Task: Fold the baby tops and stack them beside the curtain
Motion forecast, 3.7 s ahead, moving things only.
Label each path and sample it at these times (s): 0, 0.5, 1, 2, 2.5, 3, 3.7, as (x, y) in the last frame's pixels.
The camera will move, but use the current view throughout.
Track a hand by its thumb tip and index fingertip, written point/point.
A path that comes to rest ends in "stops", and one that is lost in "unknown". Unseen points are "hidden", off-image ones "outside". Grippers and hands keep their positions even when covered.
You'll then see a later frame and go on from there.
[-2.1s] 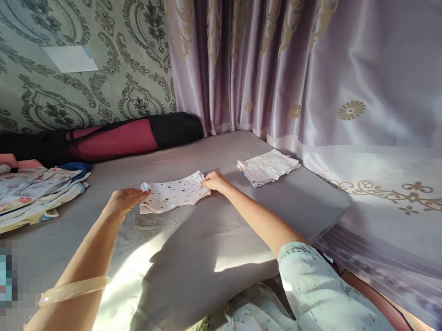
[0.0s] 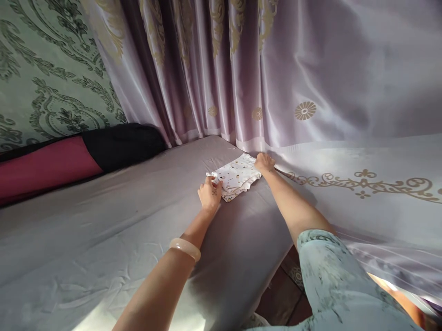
left hand: (220, 183)/(216, 179) (227, 194)/(228, 186) (226, 195)/(226, 185) (213, 190)/(216, 183) (215, 191)/(217, 182) (227, 194)/(229, 185) (224, 193)/(227, 185)
right hand: (259, 161)/(257, 160) (239, 161)/(242, 158) (239, 160)/(242, 157) (217, 171)/(215, 166) (222, 167)/(222, 162) (235, 163)/(237, 160) (242, 160)/(245, 155)

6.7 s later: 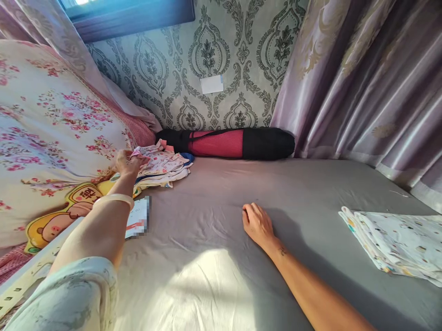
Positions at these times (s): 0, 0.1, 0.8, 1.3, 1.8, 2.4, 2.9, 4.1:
pink patterned long-sleeved baby top: hidden (155, 156) (211, 168) (242, 189) (268, 201) (265, 211) (268, 208) (255, 202)
right hand: (246, 212)/(243, 212) (246, 212)/(243, 213) (249, 208)/(244, 209) (268, 185)/(261, 183) (297, 189)/(298, 200) (274, 192)/(274, 194) (281, 188)/(294, 200) (277, 189)/(280, 189)

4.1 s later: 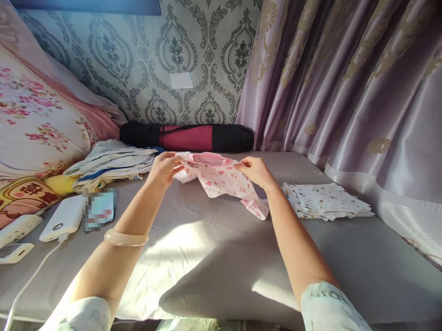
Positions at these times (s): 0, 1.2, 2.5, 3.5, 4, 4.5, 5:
pink patterned long-sleeved baby top: (218, 177) (205, 164) (214, 143) (217, 150) (210, 155) (213, 208) (210, 200)
right hand: (234, 166)/(238, 168) (253, 118)/(250, 120) (256, 107)/(253, 113) (257, 109)/(253, 112) (267, 101)/(264, 111) (239, 162)/(240, 166) (235, 170)/(235, 171)

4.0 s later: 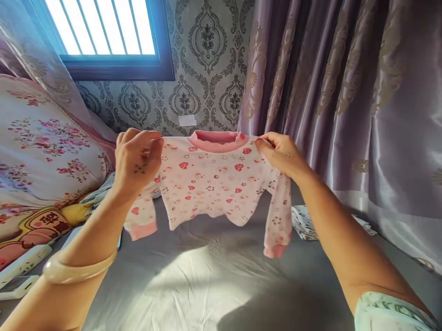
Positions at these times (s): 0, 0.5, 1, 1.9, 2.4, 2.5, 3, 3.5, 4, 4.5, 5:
pink patterned long-sleeved baby top: (214, 181) (216, 233) (213, 225) (213, 225) (213, 225) (213, 225) (210, 216) (210, 215) (209, 217) stops
right hand: (253, 141)/(253, 146) (238, 186)/(239, 189) (235, 193)/(235, 194) (223, 188)/(223, 188) (229, 188)/(228, 186) (238, 191)/(236, 192) (262, 236)/(254, 227) (275, 187)/(275, 189) (281, 192)/(283, 193) (273, 193)/(271, 191) (244, 196)/(242, 192)

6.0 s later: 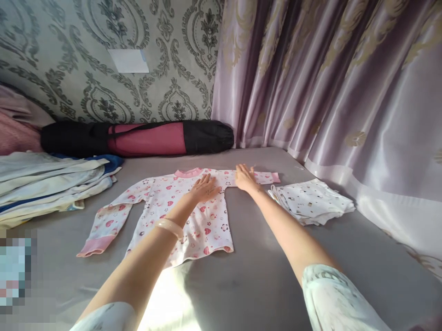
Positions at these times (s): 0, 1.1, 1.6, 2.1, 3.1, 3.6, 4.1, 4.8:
left hand: (220, 187)/(214, 177) (109, 210)/(100, 209) (115, 222)/(97, 228) (89, 210)/(90, 208) (100, 206)/(90, 214) (99, 198)/(90, 197) (60, 187)/(60, 187) (149, 189)/(153, 182)
right hand: (236, 174)/(236, 167) (179, 181)/(182, 171) (154, 186)/(162, 178) (154, 187)/(162, 178) unknown

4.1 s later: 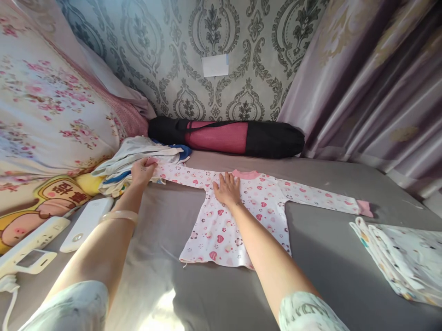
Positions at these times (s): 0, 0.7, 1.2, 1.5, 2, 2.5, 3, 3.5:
left hand: (156, 166)/(155, 165) (210, 182)/(212, 176) (194, 178)/(194, 171) (193, 178)/(192, 172) (224, 186)/(225, 178) (228, 189)/(226, 178) (293, 285)/(287, 270) (288, 280)/(287, 280)
right hand: (214, 182)/(220, 174) (216, 182)/(220, 174) (216, 182)/(220, 174) (215, 183)/(220, 174) (257, 184)/(261, 176) (266, 182)/(266, 175) (294, 204)/(281, 198) (292, 203)/(279, 201)

